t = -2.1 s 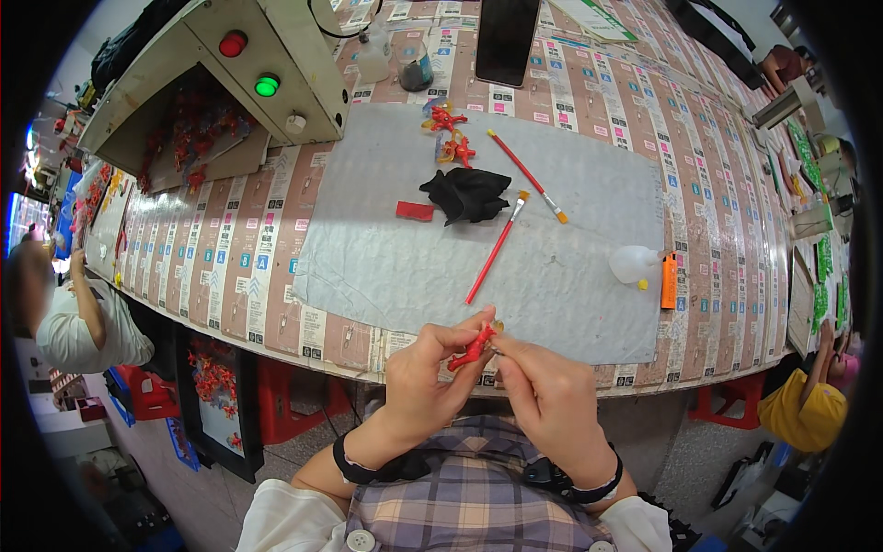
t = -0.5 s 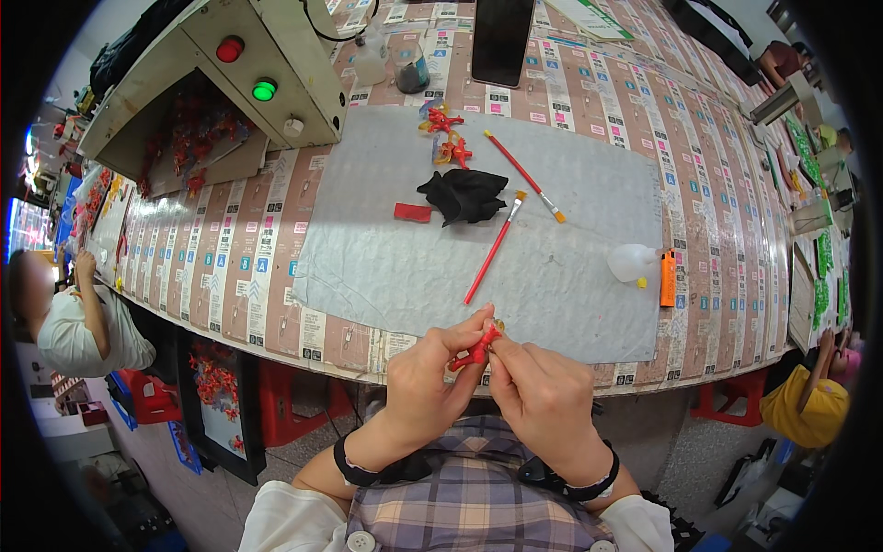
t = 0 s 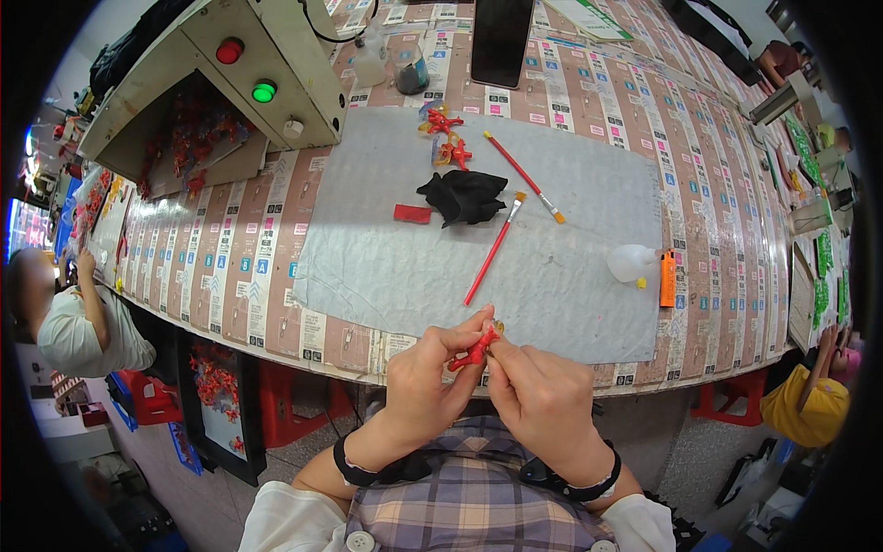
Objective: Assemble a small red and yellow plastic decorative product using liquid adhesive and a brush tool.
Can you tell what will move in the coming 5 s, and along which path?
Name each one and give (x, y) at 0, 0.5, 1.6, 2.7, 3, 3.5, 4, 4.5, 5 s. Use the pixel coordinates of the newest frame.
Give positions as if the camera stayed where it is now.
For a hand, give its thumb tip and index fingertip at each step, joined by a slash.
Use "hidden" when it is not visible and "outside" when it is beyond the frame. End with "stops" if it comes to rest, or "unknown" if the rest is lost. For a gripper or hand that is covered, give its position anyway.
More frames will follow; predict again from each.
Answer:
black-handled craft knife: hidden hidden hidden hidden hidden (527, 352) (504, 367) stops

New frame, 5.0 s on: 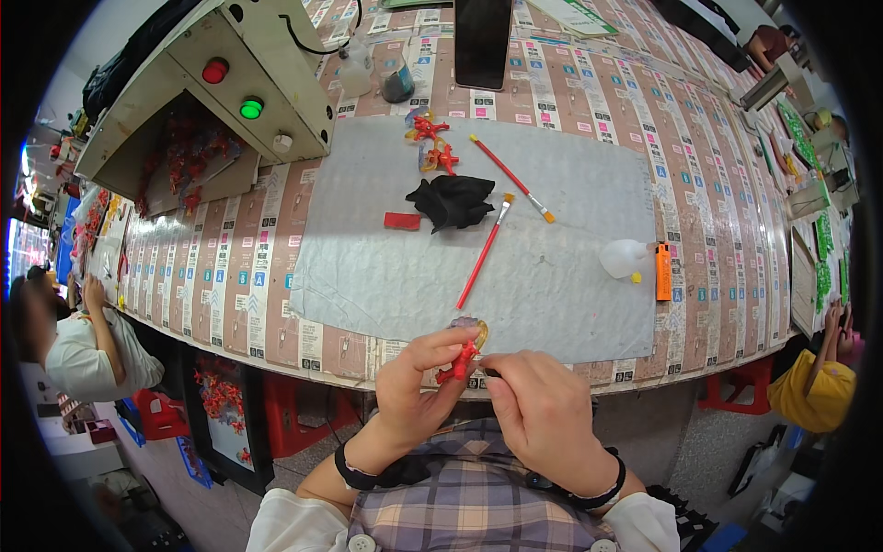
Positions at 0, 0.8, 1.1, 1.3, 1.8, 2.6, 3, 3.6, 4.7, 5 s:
right hand: (487, 382)/(493, 371) (481, 381)/(486, 373) (481, 381)/(486, 373) (480, 380)/(489, 374) (481, 371)/(495, 364) (481, 371)/(492, 366) (480, 365)/(494, 357) (480, 367)/(493, 365) (486, 366)/(493, 330) (487, 370)/(490, 336)

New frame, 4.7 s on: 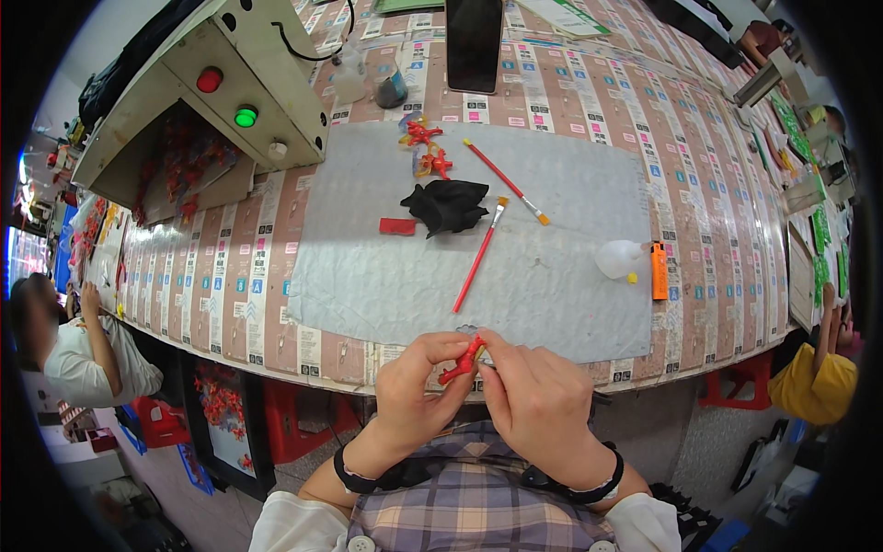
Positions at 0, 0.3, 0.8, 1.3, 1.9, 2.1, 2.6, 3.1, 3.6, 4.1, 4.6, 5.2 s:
right hand: (484, 368)/(490, 332) (485, 372)/(487, 339) (487, 375)/(487, 344) (493, 372)/(493, 353) (495, 369)/(495, 356) (495, 370)/(498, 349) (495, 378)/(496, 348) (488, 379)/(495, 346) (479, 374)/(489, 338) stops

